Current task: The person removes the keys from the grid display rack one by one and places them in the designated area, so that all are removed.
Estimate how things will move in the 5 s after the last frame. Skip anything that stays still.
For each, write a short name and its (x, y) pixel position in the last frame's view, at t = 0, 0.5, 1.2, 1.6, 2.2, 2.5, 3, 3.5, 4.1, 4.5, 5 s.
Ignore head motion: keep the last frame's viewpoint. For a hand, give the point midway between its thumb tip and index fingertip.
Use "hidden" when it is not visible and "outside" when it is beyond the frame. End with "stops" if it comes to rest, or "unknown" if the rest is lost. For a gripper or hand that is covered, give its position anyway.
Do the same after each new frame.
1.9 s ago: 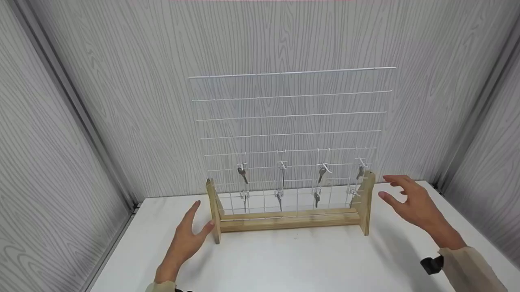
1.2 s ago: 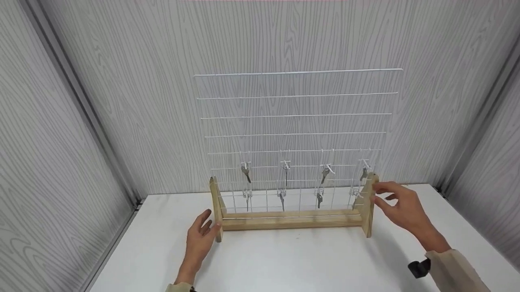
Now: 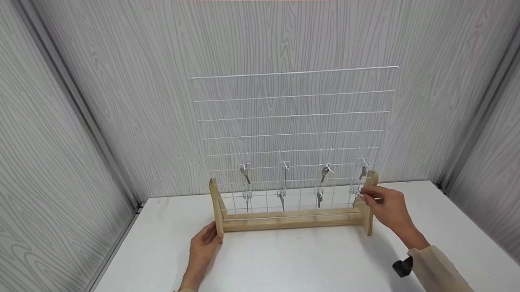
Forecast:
silver key with ring: (356, 198) (355, 199) (358, 201) (359, 202) (360, 204) (363, 206) (364, 214) (351, 221) (334, 222) (324, 225) (310, 231)
right hand: (358, 190) (356, 189) (358, 190) (358, 191) (360, 192) (361, 194) (361, 200) (346, 206) (332, 211) (320, 213) (306, 217)

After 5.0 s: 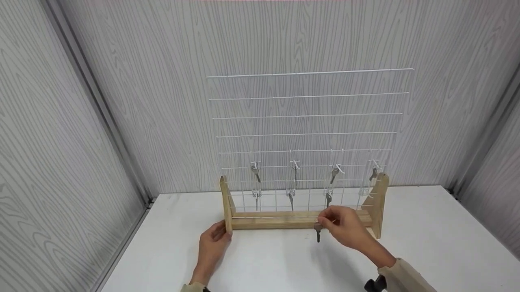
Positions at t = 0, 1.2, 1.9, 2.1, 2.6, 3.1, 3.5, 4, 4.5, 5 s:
silver key with ring: (318, 231) (279, 245) (266, 256) (263, 257) stops
right hand: (314, 216) (274, 231) (263, 241) (261, 243) (261, 247) (260, 248) (260, 247) (268, 238) (281, 225) (303, 210)

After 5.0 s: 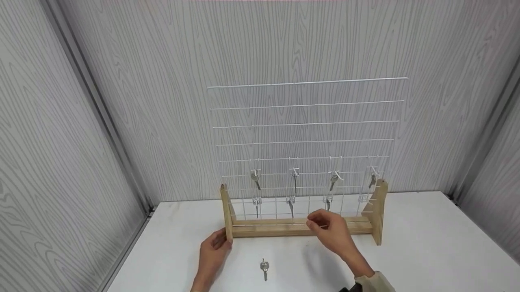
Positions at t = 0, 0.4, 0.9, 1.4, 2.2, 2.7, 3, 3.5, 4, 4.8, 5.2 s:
silver key with ring: (328, 204) (328, 204) (328, 204) (328, 204) (328, 205) (329, 206) (329, 208) (329, 212) (328, 216) (318, 221) (308, 228)
right hand: (303, 217) (320, 210) (330, 202) (330, 196) (328, 195) (328, 196) (329, 197) (329, 202) (327, 206) (316, 212) (309, 217)

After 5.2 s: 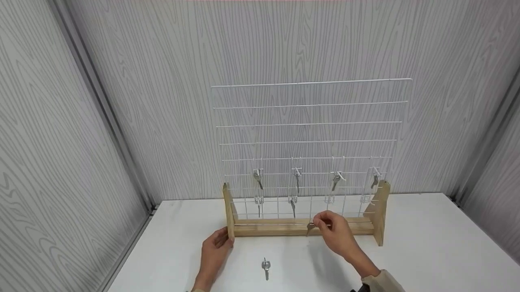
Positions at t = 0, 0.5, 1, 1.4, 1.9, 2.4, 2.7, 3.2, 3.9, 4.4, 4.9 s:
silver key with ring: (310, 228) (304, 238) (294, 244) (288, 248) (281, 259) (276, 266) stops
right hand: (310, 217) (303, 224) (292, 230) (287, 236) (279, 245) (272, 252) (272, 253) (271, 255) (270, 252) (275, 242) (281, 233)

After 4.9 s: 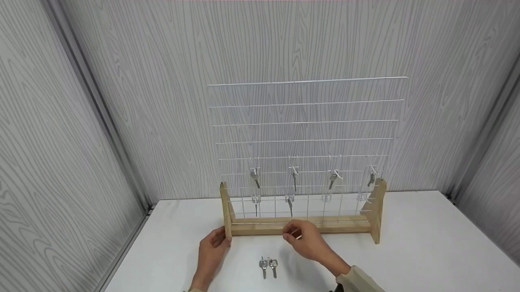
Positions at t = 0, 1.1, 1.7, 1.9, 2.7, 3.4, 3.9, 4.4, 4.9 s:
silver key with ring: (290, 205) (290, 205) (290, 205) (290, 206) (291, 206) (290, 209) (289, 213) (289, 218) (292, 223)
right hand: (278, 231) (291, 203) (291, 195) (290, 195) (288, 194) (288, 196) (287, 199) (286, 207) (289, 210)

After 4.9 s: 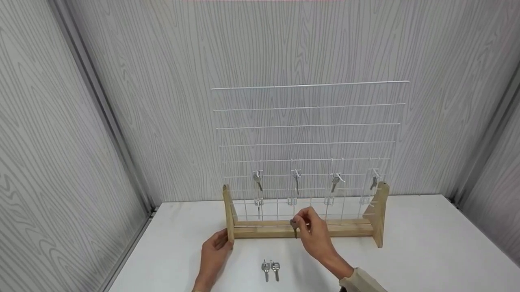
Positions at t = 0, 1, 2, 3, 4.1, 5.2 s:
silver key with ring: (294, 226) (291, 238) (287, 256) (284, 268) stops
right hand: (292, 213) (289, 223) (284, 241) (280, 253) (279, 248) (269, 219)

